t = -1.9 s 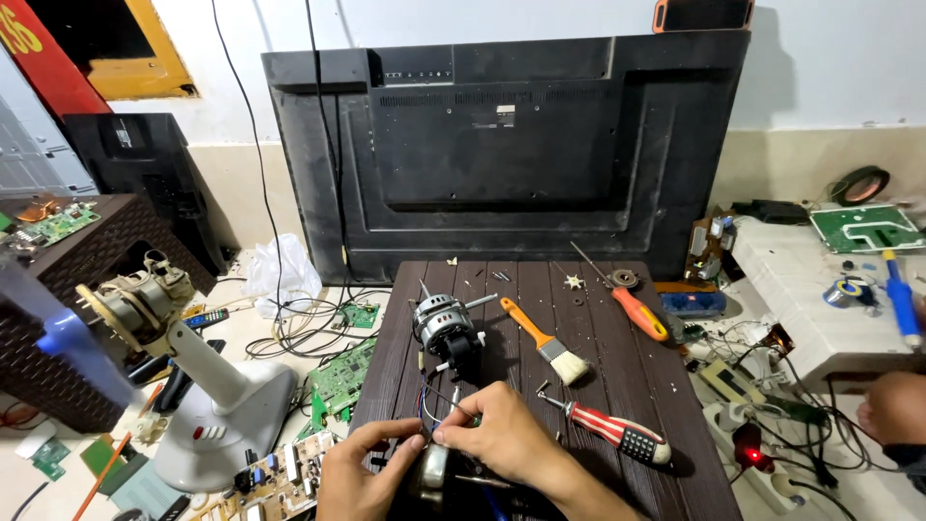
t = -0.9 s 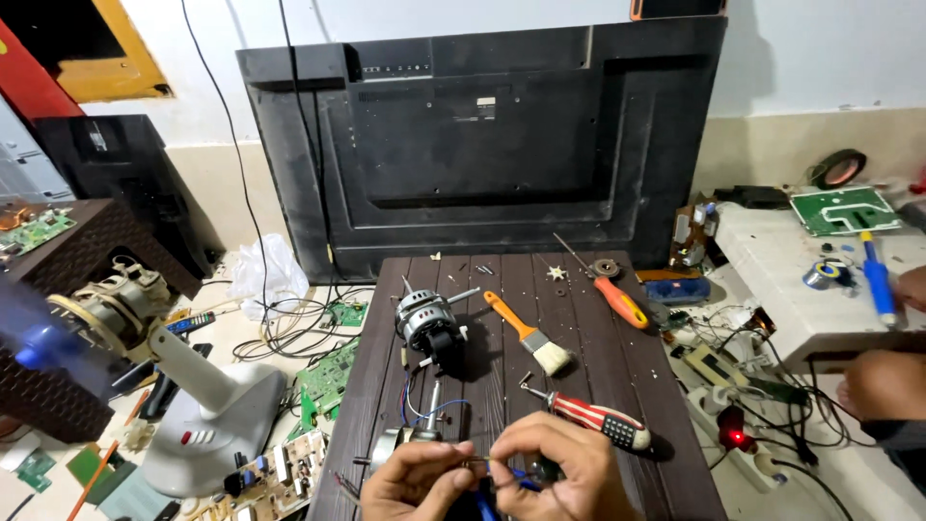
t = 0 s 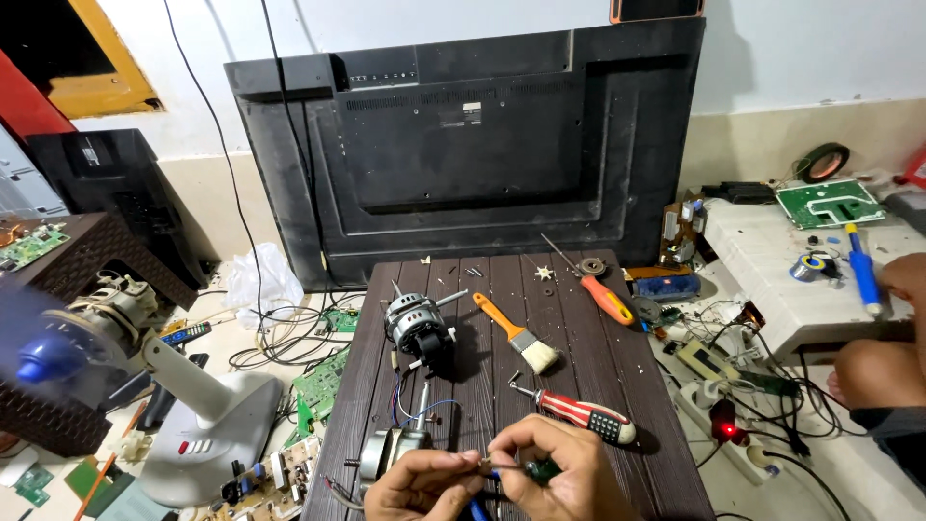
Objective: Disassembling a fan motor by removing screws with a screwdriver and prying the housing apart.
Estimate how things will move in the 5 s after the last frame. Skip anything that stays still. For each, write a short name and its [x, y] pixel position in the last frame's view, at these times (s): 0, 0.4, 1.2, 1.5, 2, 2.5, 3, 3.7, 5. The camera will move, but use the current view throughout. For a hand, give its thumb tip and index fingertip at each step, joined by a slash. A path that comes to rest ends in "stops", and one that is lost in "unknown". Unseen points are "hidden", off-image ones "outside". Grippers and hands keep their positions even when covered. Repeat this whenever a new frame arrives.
silver fan motor with copper windings: [388, 454] [388, 454] [388, 454] [388, 454] [388, 454] [400, 453] [358, 450] [364, 486] [401, 466]
green-handled screwdriver: [535, 469] [537, 476] [548, 490] [548, 489] [558, 470] [560, 464] [552, 468] [522, 513] [604, 455]
motor housing bolt: [483, 462] [482, 466] [499, 481] [507, 488] [513, 450] [517, 416] stops
left hand: [467, 488]/[454, 466] [464, 488]/[451, 468] [483, 501]/[474, 484] [483, 509]/[478, 496] [493, 507]/[477, 485] [452, 479]/[387, 414] [350, 455]/[341, 407] [371, 491]/[344, 473] [382, 466]/[381, 436]
right hand: [503, 473]/[500, 463] [496, 476]/[494, 461] [503, 487]/[501, 477] [505, 479]/[520, 503] [519, 459]/[530, 479] [532, 455]/[534, 451] [531, 466]/[520, 455] outside/[453, 485] [592, 444]/[590, 408]

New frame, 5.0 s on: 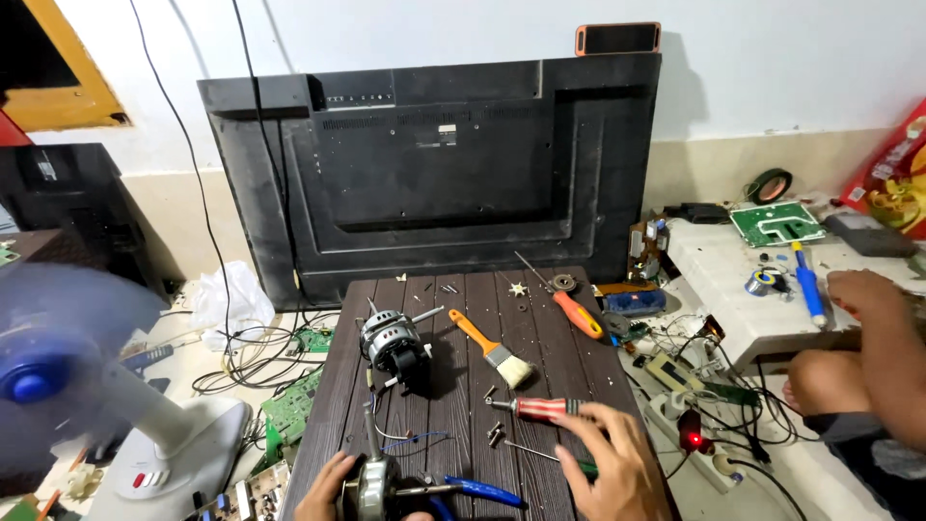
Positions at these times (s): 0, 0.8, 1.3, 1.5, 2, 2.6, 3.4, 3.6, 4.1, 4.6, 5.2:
silver fan motor with copper windings: [375, 488] [360, 499] [350, 498] [351, 501] [386, 474] [370, 470] [349, 470] [351, 468] [362, 465] [361, 461] [366, 469]
American flag pattern screwdriver: [557, 411] [546, 360] [556, 361] stops
motor housing bolt with nut: [491, 391] [491, 391] [491, 391] [491, 391] [491, 391] [491, 391] [481, 399] [478, 399] hidden hidden [458, 389]
left hand: [355, 489]/[353, 458] [413, 515]/[345, 456] [407, 520]/[340, 462] [404, 520]/[335, 463] [407, 492]/[356, 447] [395, 487]/[335, 448] [394, 494]/[328, 450] [392, 496]/[329, 451] [406, 490]/[336, 449] [378, 487]/[325, 428] [459, 410]/[454, 377]
right hand: [564, 454]/[560, 418] [548, 371]/[558, 361] [489, 398]/[475, 392] [485, 395]/[483, 393] [500, 389]/[491, 386] [494, 381]/[484, 379] [478, 401]/[469, 397] [476, 403]/[472, 398] [472, 401]/[473, 396] [479, 397]/[481, 396] [472, 399]/[469, 393]

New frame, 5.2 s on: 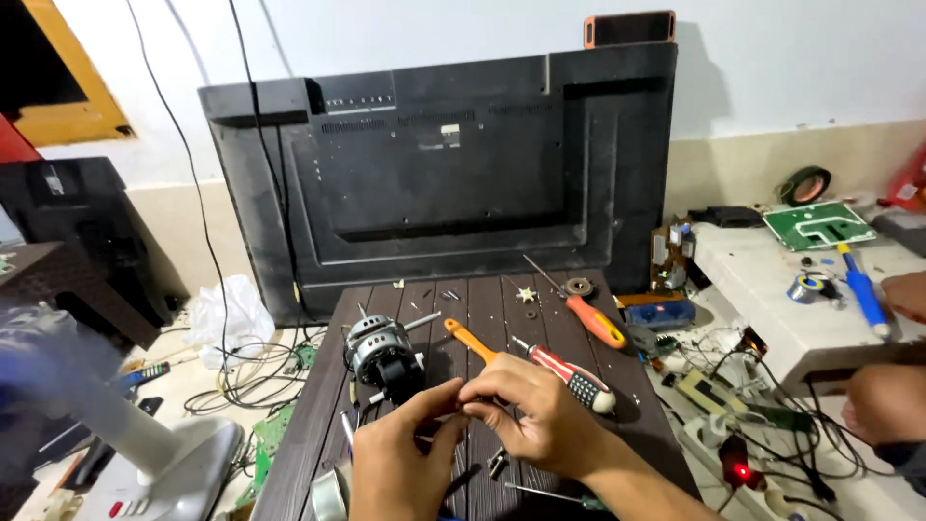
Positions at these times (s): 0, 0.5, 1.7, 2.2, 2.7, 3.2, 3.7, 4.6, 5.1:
silver fan motor with copper windings: [330, 495] [330, 495] [330, 495] [330, 495] [330, 495] [330, 495] [330, 495] outside outside
motor housing bolt with nut: [460, 405] [460, 415] [465, 422] [464, 435] [464, 434] [463, 435] [478, 428] [499, 417] [499, 417]
left hand: [458, 428]/[452, 388] [459, 430]/[453, 421] [458, 439]/[445, 424] [462, 452]/[449, 439] [462, 455]/[445, 444] [466, 455]/[451, 446] [370, 467]/[349, 420] outside/[345, 510] outside/[331, 518]
right hand: [470, 411]/[466, 403] [470, 415]/[461, 411] [464, 421]/[451, 395] [465, 425]/[481, 442] [476, 427]/[474, 433] [472, 425]/[482, 443] [491, 396]/[502, 401] outside/[346, 506] outside/[373, 510]

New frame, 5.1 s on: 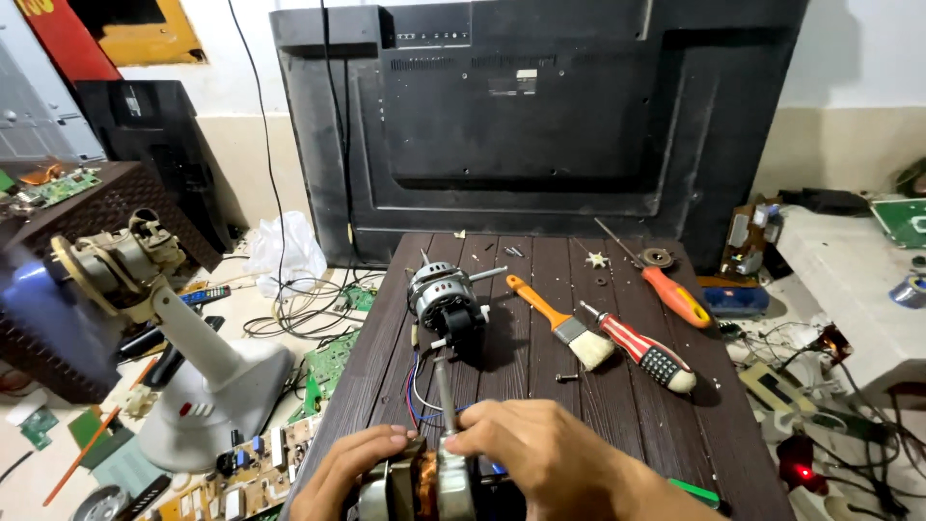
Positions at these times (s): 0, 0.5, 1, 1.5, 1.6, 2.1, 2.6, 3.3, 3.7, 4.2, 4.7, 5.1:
silver fan motor with copper windings: [420, 486] [415, 486] [426, 484] [439, 480] [443, 479] [477, 472] [475, 474] [488, 468] [471, 463] [463, 464] [467, 464] [471, 466]
left hand: [399, 481]/[405, 449] [400, 481]/[415, 442] [404, 479]/[419, 447] [424, 482]/[424, 424] [425, 487]/[428, 431] [441, 474]/[457, 449] [402, 475]/[439, 436] [430, 475]/[447, 441] [438, 490]/[439, 412] [428, 500]/[428, 418] [447, 516]/[430, 412] [437, 483]/[436, 416]
right hand: [467, 498]/[463, 449] outside/[470, 438] outside/[477, 438] outside/[480, 437] [488, 514]/[483, 436] [487, 457]/[475, 417] [493, 450]/[489, 428] [503, 446]/[496, 427] [490, 448]/[484, 432] [475, 478]/[478, 429] [489, 506]/[488, 429] [493, 501]/[488, 423]

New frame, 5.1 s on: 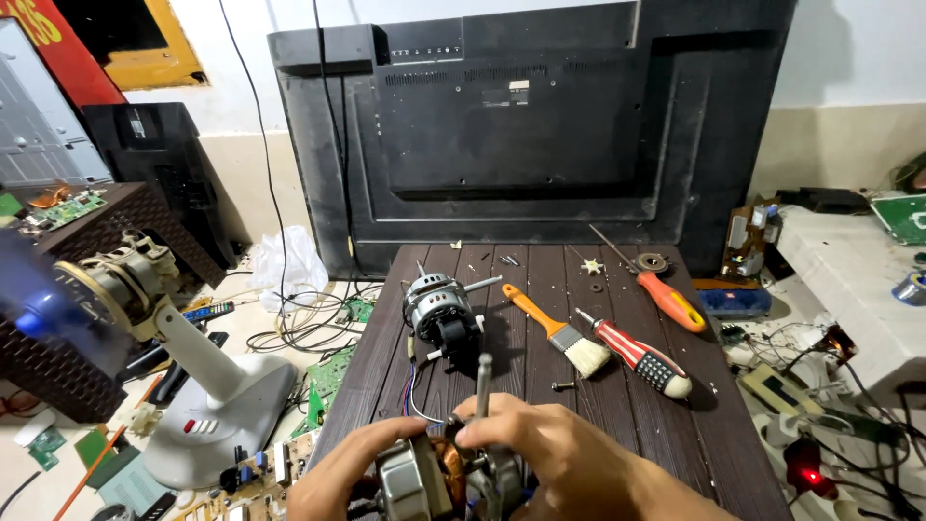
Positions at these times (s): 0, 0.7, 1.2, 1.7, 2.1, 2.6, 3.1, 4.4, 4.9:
silver fan motor with copper windings: [441, 476] [442, 408] [557, 255] [564, 305] [551, 306] [564, 315] [565, 312] [578, 319] [597, 304]
left hand: [425, 494]/[424, 427] [454, 457]/[437, 348] [557, 283]/[527, 239] [536, 310]/[536, 257] [524, 305]/[535, 264] [550, 332]/[543, 279] [567, 368]/[545, 274] [528, 339]/[558, 280] [560, 341]/[534, 291]
right hand: [477, 510]/[469, 433] [520, 480]/[526, 338] [611, 246]/[620, 250] [606, 293]/[589, 264] [591, 302]/[583, 266] [621, 288]/[589, 274] [629, 287]/[594, 280] [644, 294]/[605, 269] [675, 285]/[625, 262]

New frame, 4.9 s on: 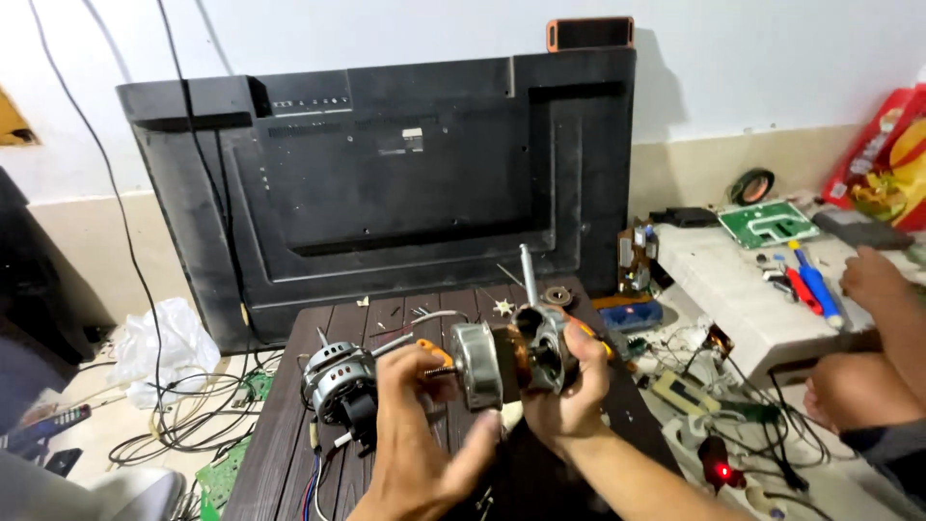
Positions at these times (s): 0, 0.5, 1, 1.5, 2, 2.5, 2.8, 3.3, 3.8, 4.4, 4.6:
silver fan motor with copper windings: [506, 360] [483, 371] [490, 373] [485, 371] [487, 375] [477, 383] [468, 388] [463, 389] [462, 382] [466, 384] [458, 387]
left hand: [474, 406]/[440, 358] [471, 405]/[452, 343] [475, 422]/[481, 375] [405, 341]/[451, 343] [425, 365]/[448, 316] [481, 451]/[452, 335] [434, 375]/[465, 385] [463, 421]/[459, 356] [468, 421]/[452, 352] [478, 430]/[447, 341] [474, 428]/[454, 347]
right hand: [575, 331]/[528, 311] [550, 360]/[517, 318] [549, 331]/[513, 339] [549, 349]/[517, 313] [557, 348]/[517, 318] [542, 350]/[504, 325] [512, 396]/[498, 332] [515, 378]/[493, 328] [507, 382]/[495, 329] [504, 367]/[489, 337] [488, 390]/[472, 345]

